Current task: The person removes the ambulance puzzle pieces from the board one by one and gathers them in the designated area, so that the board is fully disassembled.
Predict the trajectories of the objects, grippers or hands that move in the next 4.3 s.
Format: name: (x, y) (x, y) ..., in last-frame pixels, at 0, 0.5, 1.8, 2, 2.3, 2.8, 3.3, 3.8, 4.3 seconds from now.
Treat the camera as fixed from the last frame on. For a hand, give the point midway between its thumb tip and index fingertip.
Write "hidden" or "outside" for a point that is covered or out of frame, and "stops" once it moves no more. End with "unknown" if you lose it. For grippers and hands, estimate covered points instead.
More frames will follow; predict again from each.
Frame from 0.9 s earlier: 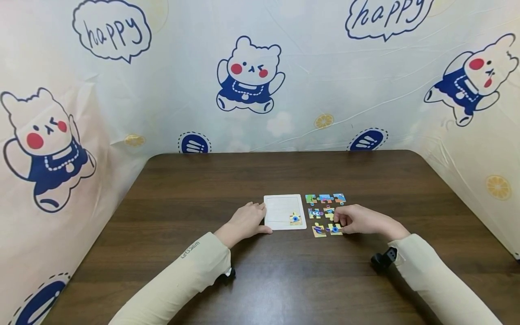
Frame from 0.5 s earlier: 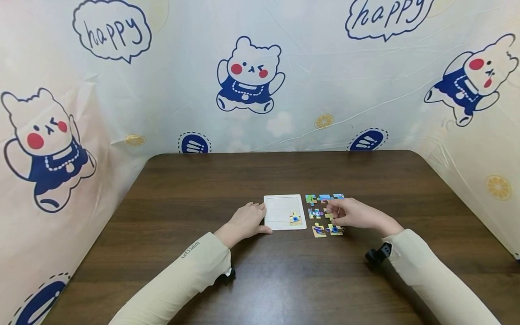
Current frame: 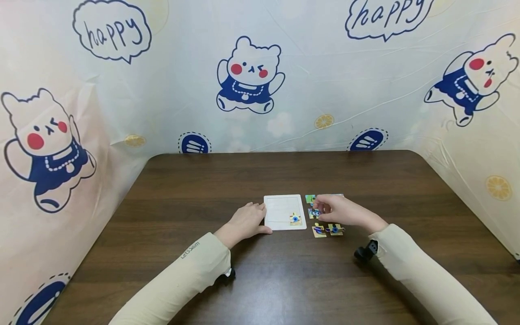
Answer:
right hand: (309, 215) (294, 217) (288, 220) (289, 219) (289, 218) (289, 220) (289, 215) stops

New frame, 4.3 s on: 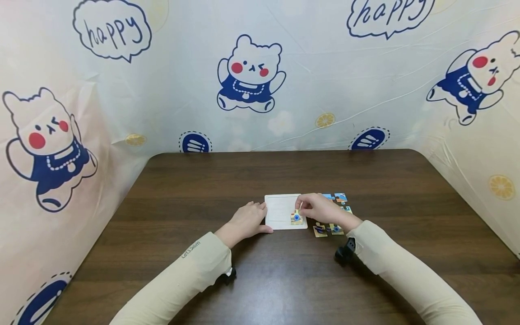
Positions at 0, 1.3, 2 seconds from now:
yellow puzzle piece with blue wheel: (297, 218) (319, 209) hidden
right hand: (290, 213) (314, 204) unknown

